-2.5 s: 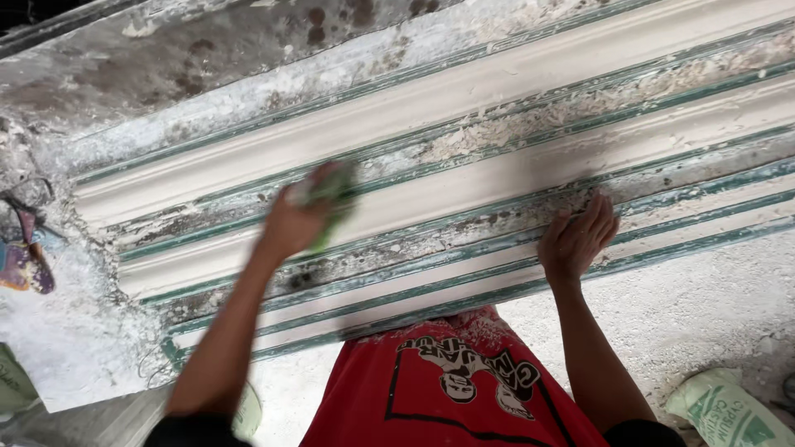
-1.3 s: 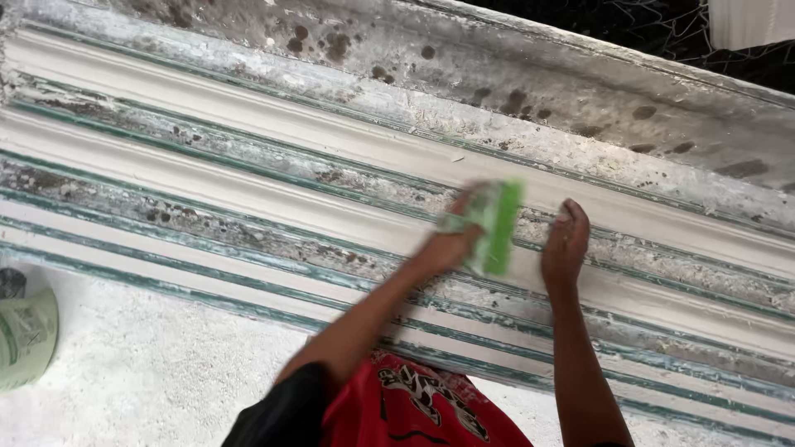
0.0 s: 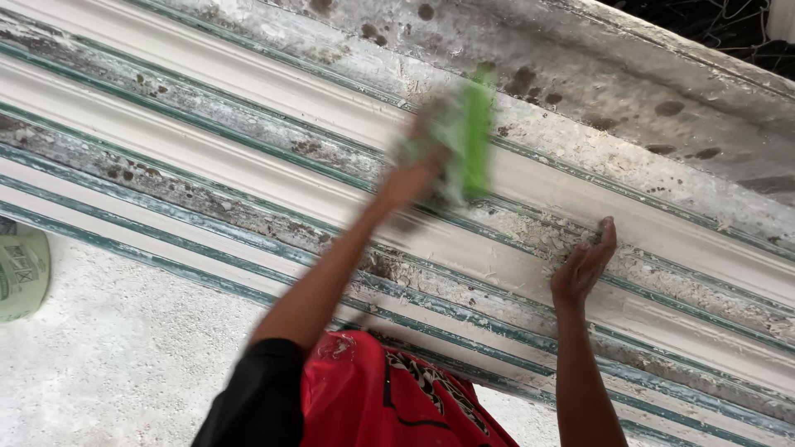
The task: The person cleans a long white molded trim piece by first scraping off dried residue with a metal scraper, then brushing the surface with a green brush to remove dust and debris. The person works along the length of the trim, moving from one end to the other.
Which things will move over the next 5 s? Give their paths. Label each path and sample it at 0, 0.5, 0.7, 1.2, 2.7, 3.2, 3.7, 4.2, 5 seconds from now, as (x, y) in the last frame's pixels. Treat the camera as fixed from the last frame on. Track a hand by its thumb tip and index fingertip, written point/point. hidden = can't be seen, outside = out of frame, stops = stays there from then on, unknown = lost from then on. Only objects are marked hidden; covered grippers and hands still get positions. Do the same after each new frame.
green scrub brush: (465, 137) (518, 175) (334, 39) (573, 183) (274, 197) (396, 265) (472, 338) (185, 258) (366, 296)
left hand: (437, 149)/(430, 106) (485, 154)/(490, 131) (310, 45)/(275, 12) (557, 177)/(559, 129) (245, 200)/(267, 186) (378, 263)/(378, 228) (467, 372)/(473, 315) (205, 258)/(189, 230) (388, 278)/(401, 270)
right hand: (586, 244)/(607, 220) (593, 246)/(615, 228) (580, 247)/(603, 229) (595, 258)/(620, 245) (539, 379)/(569, 366) (538, 396)/(572, 385) (501, 360)/(486, 339) (504, 408)/(495, 394) (578, 413)/(559, 401)

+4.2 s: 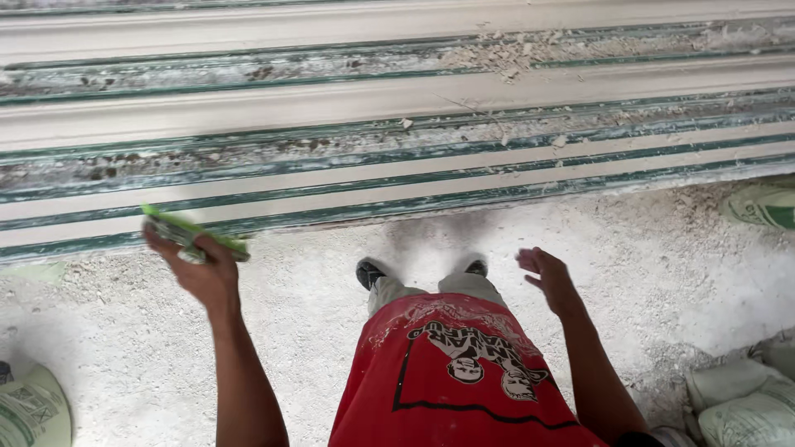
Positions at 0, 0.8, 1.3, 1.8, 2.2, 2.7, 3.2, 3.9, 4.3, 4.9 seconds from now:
green scrub brush: (194, 235) (370, 190) (488, 132) (589, 149) (465, 137) (363, 73) (486, 79) (544, 97) (508, 90) (396, 16)
left hand: (212, 223)/(186, 210) (380, 169)/(387, 154) (475, 158)/(447, 121) (560, 145)/(542, 120) (476, 136)/(437, 116) (367, 72)/(351, 55) (467, 88)/(445, 69) (521, 115)/(498, 94) (503, 94)/(474, 74) (402, 1)/outside
right hand: (535, 247)/(523, 250) (596, 226)/(578, 233) (616, 217)/(609, 222) (611, 130)/(602, 119) (639, 141)/(635, 127) (646, 159)/(641, 157) (636, 70)/(630, 66) (635, 76)/(643, 63) (631, 81)/(638, 68) (623, 86)/(635, 70)

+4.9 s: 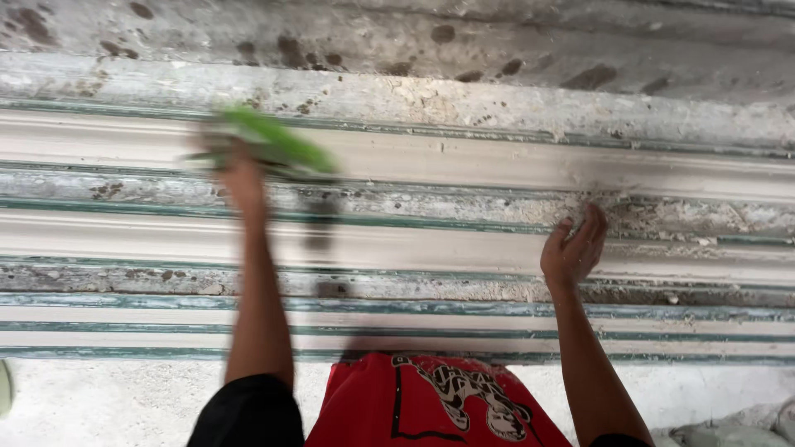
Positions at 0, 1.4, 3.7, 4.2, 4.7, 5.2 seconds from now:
green scrub brush: (271, 143) (373, 103) (628, 209) (413, 224) (500, 208) (624, 257)
left hand: (274, 132)/(227, 98) (379, 88)/(327, 58) (614, 209)/(595, 177) (393, 214)/(374, 196) (463, 241)/(440, 201) (594, 275)/(593, 229)
right hand: (569, 221)/(589, 204) (613, 215)/(642, 194) (702, 190)/(704, 170) (712, 228)/(723, 206) (731, 229)/(721, 210) (682, 260)/(682, 234)

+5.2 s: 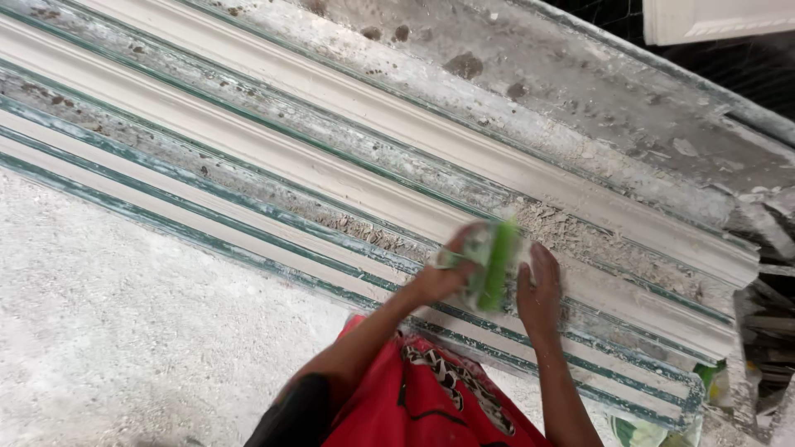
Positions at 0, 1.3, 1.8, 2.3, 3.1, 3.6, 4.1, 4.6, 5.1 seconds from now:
green scrub brush: (489, 263) (483, 331) (306, 275) (413, 298) (554, 357) (689, 409) (409, 282) (600, 335) (436, 288)
long teal mold with two narrow white trim strips: (348, 267) (348, 267) (348, 267) (348, 267) (348, 267) (348, 267) (348, 267) (348, 267) (423, 309)
left hand: (460, 272)/(470, 231) (467, 330)/(474, 292) (305, 285)/(291, 257) (392, 305)/(410, 285) (534, 370)/(561, 365) (670, 442)/(697, 397) (406, 283)/(386, 253) (596, 333)/(596, 292) (433, 271)/(407, 242)
right hand: (525, 266)/(534, 246) (516, 351)/(491, 341) (515, 396)/(498, 383) (564, 427)/(558, 419) (639, 415)/(624, 399) (674, 400)/(647, 376) (682, 413)/(678, 399) (630, 336)/(652, 326) (677, 384)/(661, 404)

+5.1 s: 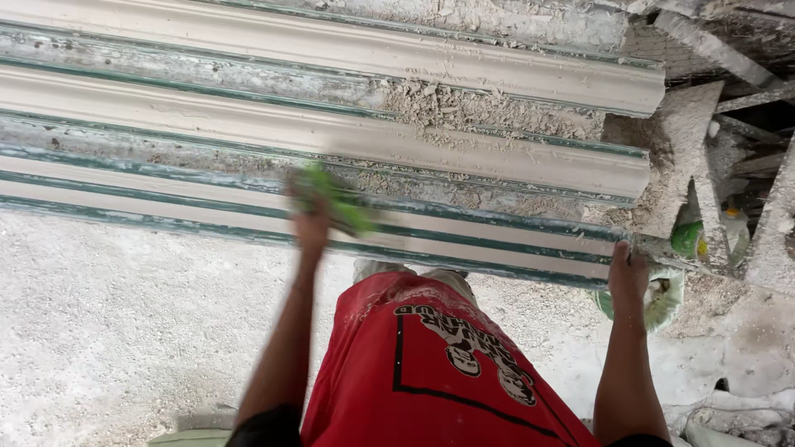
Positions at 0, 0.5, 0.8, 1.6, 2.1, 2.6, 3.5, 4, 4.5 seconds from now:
green scrub brush: (333, 201) (260, 155) (436, 199) (536, 177) (494, 177) (564, 194) (340, 144) (645, 244) (347, 163)
long teal mold with two narrow white trim strips: (329, 226) (316, 231) (314, 229) (334, 225) (348, 236) (348, 239) (339, 213) (321, 210) (321, 210)
left hand: (320, 184)/(287, 162) (243, 161)/(214, 131) (440, 194)/(417, 166) (555, 193)/(529, 147) (482, 212)/(517, 179) (548, 213)/(585, 178) (331, 149)/(302, 121) (644, 257)/(642, 217) (339, 171)/(314, 139)
right hand: (621, 239)/(612, 263) (598, 261)/(600, 288) (593, 264)/(594, 286) (595, 244)/(596, 267) (594, 261)/(599, 282) (589, 268)/(590, 288) (601, 217)/(597, 238) (639, 235)/(611, 232) (644, 225)/(632, 226)

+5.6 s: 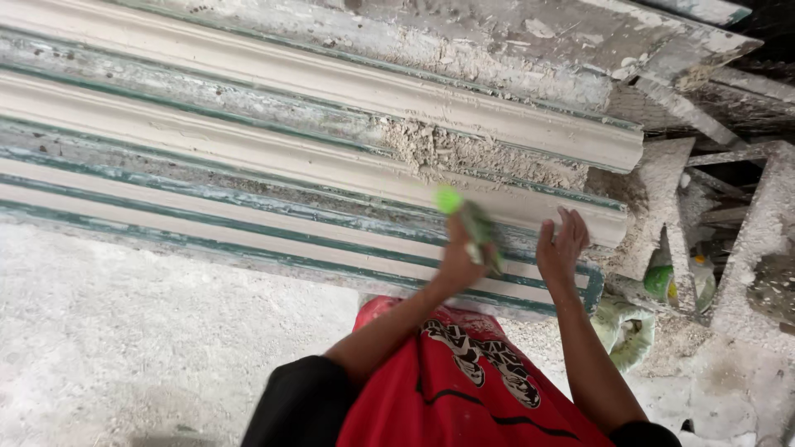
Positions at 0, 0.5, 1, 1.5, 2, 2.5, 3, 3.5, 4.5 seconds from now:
green scrub brush: (470, 228) (343, 157) (399, 157) (527, 218) (381, 133) (300, 54) (446, 87) (513, 120) (517, 75)
left hand: (486, 248)/(460, 206) (331, 141)/(323, 123) (376, 166)/(369, 135) (516, 213)/(502, 179) (382, 145)/(357, 123) (287, 56)/(261, 29) (440, 69)/(436, 43) (505, 93)/(491, 68) (482, 70)/(474, 34)
right hand: (545, 222)/(558, 209) (556, 216)/(550, 220) (586, 201)/(592, 191) (565, 184)/(574, 172) (572, 180)/(585, 168) (569, 181)/(585, 170) (569, 186)/(585, 176) (563, 185)/(580, 174) (592, 191)/(613, 177)

